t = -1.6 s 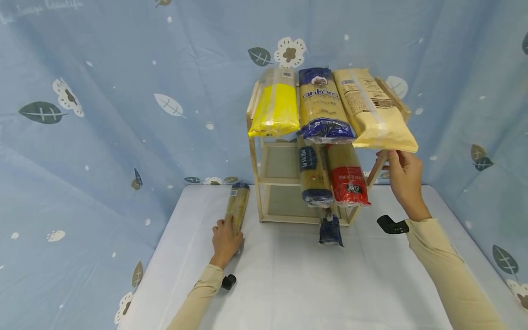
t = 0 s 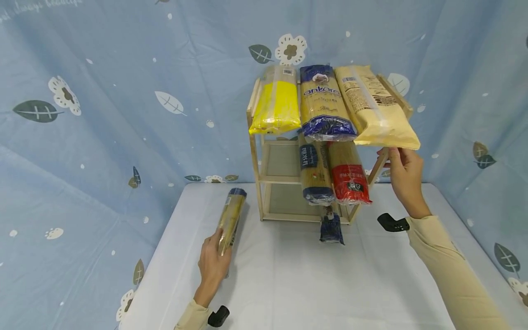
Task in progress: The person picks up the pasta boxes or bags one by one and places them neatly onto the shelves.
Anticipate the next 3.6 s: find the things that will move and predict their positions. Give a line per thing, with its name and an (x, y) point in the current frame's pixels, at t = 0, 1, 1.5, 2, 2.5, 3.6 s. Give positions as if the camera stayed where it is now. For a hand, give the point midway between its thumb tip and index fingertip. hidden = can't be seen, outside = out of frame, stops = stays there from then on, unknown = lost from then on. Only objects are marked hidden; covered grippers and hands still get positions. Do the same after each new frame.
clear spaghetti pack with dark blue ends: (230, 223) (236, 248) (249, 254) (266, 247) (275, 233) hidden
left hand: (222, 239) (226, 272) (240, 278) (257, 271) (268, 253) unknown

